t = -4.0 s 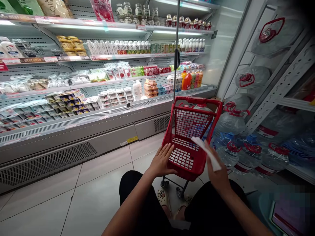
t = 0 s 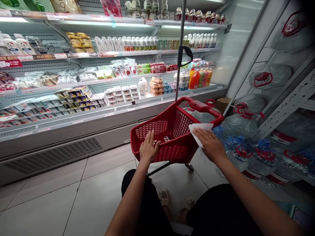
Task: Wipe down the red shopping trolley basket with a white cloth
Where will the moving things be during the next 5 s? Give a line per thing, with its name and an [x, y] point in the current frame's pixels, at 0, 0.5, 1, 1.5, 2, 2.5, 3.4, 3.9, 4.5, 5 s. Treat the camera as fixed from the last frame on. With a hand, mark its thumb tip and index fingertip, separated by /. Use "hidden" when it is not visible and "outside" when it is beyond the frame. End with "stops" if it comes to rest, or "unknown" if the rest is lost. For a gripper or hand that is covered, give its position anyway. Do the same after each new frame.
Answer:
red shopping trolley: [173, 132] [173, 132] [172, 132] [171, 133] [169, 132] [165, 131] [160, 130] [159, 129] [164, 128] [168, 129]
white cloth: [199, 132] [202, 131] [198, 132] [193, 134] [198, 130] [196, 124] [167, 140] [172, 139] [182, 145] [195, 146]
left hand: [160, 141]/[153, 131] [174, 142]/[170, 131] [173, 143]/[170, 131] [171, 144]/[169, 132] [171, 142]/[167, 130] [171, 141]/[165, 128] [169, 154]/[162, 135] [169, 158]/[161, 137] [166, 156]/[165, 137] [176, 160]/[175, 139]
right hand: [203, 143]/[194, 130] [206, 143]/[196, 130] [204, 141]/[193, 130] [198, 145]/[187, 133] [201, 141]/[192, 129] [198, 136]/[190, 124] [172, 150]/[162, 140] [177, 150]/[167, 140] [185, 158]/[178, 144] [195, 157]/[191, 145]

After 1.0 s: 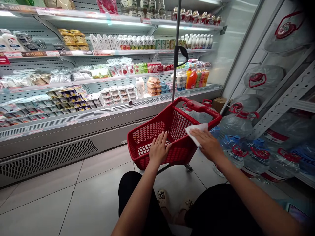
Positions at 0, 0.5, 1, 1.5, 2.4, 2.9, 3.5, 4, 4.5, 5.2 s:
red shopping trolley: [170, 132] [168, 133] [167, 132] [162, 132] [158, 131] [157, 130] [161, 129] [166, 129] [165, 129] [164, 134]
white cloth: [196, 132] [191, 135] [195, 130] [194, 124] [165, 141] [170, 140] [180, 146] [193, 146] [198, 139] [201, 148]
left hand: [171, 144]/[167, 132] [169, 145]/[166, 132] [168, 143]/[165, 131] [169, 141]/[162, 128] [167, 155]/[159, 136] [167, 159]/[158, 138] [163, 158]/[162, 137] [174, 161]/[173, 140] [183, 157]/[177, 138] [168, 152]/[169, 135]
right hand: [202, 142]/[190, 131] [196, 145]/[185, 134] [198, 142]/[189, 130] [196, 136]/[187, 124] [170, 151]/[160, 141] [175, 151]/[164, 141] [183, 159]/[176, 144] [192, 157]/[188, 145] [196, 146]/[194, 137] [200, 155]/[197, 144]

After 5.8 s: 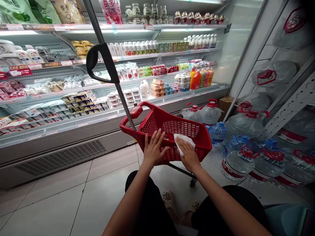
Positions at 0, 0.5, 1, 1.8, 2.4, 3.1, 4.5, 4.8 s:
white cloth: [184, 142] [178, 138] [183, 139] [204, 141] [207, 144] [192, 158] [179, 151] [174, 156]
left hand: [167, 146]/[164, 132] [163, 140]/[161, 127] [166, 140]/[165, 128] [164, 145]/[166, 132] [164, 142]/[166, 130] [171, 142]/[164, 134] [161, 145]/[156, 135] [166, 149]/[162, 137]
right hand: [179, 150]/[176, 138] [173, 144]/[170, 133] [179, 145]/[175, 133] [196, 146]/[194, 134] [201, 148]/[197, 137] [198, 172]/[184, 158] [185, 163]/[170, 153] [183, 166]/[165, 156]

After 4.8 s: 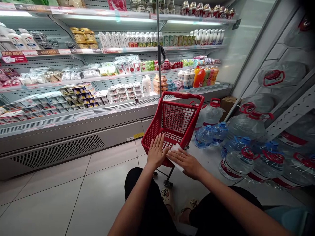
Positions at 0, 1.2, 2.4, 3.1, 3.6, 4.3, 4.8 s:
red shopping trolley: [172, 129] [176, 129] [174, 133] [175, 133] [177, 132] [181, 132] [181, 130]
white cloth: [177, 154] [173, 144] [220, 128] [218, 125] [215, 126] [210, 128] [201, 127]
left hand: [168, 147]/[165, 135] [156, 141]/[153, 131] [170, 145]/[168, 132] [175, 148]/[173, 134] [183, 149]/[178, 134] [186, 153]/[186, 138] [166, 154]/[165, 139]
right hand: [185, 165]/[168, 155] [175, 151]/[166, 140] [216, 140]/[210, 125] [211, 137]/[209, 123] [206, 131]/[218, 121] [200, 132]/[212, 126] [195, 134]/[196, 123]

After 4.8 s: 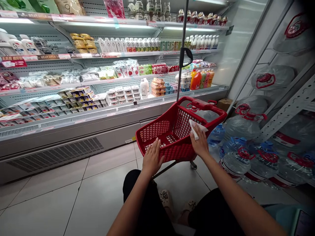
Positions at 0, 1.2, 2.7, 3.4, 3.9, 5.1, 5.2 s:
red shopping trolley: [178, 132] [179, 132] [175, 128] [167, 128] [169, 125] stops
white cloth: [197, 128] [161, 145] [157, 152] [149, 145] [169, 147] [165, 133] [171, 137]
left hand: [164, 155]/[162, 140] [167, 151]/[166, 137] [158, 155]/[162, 148] [148, 150]/[154, 142] [168, 149]/[174, 144] [165, 139]/[172, 132] [170, 142]/[176, 135]
right hand: [191, 135]/[193, 125] [166, 164]/[158, 149] [168, 140]/[169, 130] [176, 135]/[175, 126] [178, 142]/[179, 132] [190, 139]/[192, 130] [187, 140]/[189, 131]

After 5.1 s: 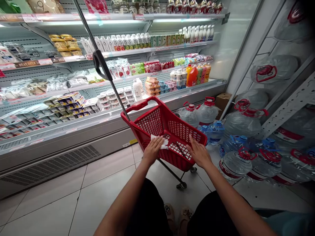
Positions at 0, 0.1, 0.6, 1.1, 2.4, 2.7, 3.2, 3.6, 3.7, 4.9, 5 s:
red shopping trolley: [164, 134] [164, 133] [168, 134] [171, 134] [170, 133] [169, 131] [170, 133] [173, 132] [174, 132] [181, 134] [182, 135]
white cloth: [159, 142] [166, 146] [145, 133] [158, 140] [157, 135] [175, 148] [164, 154] [162, 151] [164, 155] [150, 155] [146, 155]
left hand: [160, 148]/[166, 140] [165, 152]/[171, 143] [148, 139]/[153, 131] [161, 145]/[165, 139] [160, 140]/[163, 133] [175, 153]/[180, 145] [166, 159]/[169, 149] [165, 157]/[168, 148] [166, 161]/[169, 151] [151, 158]/[152, 151] [147, 157]/[148, 151]
right hand: [186, 147]/[189, 136] [183, 149]/[185, 137] [189, 149]/[190, 137] [192, 148]/[192, 137] [187, 153]/[186, 141] [182, 155]/[182, 144] [180, 154]/[176, 142] [172, 155]/[171, 143] [169, 160]/[166, 147] [173, 150]/[170, 138] [182, 147]/[179, 136]

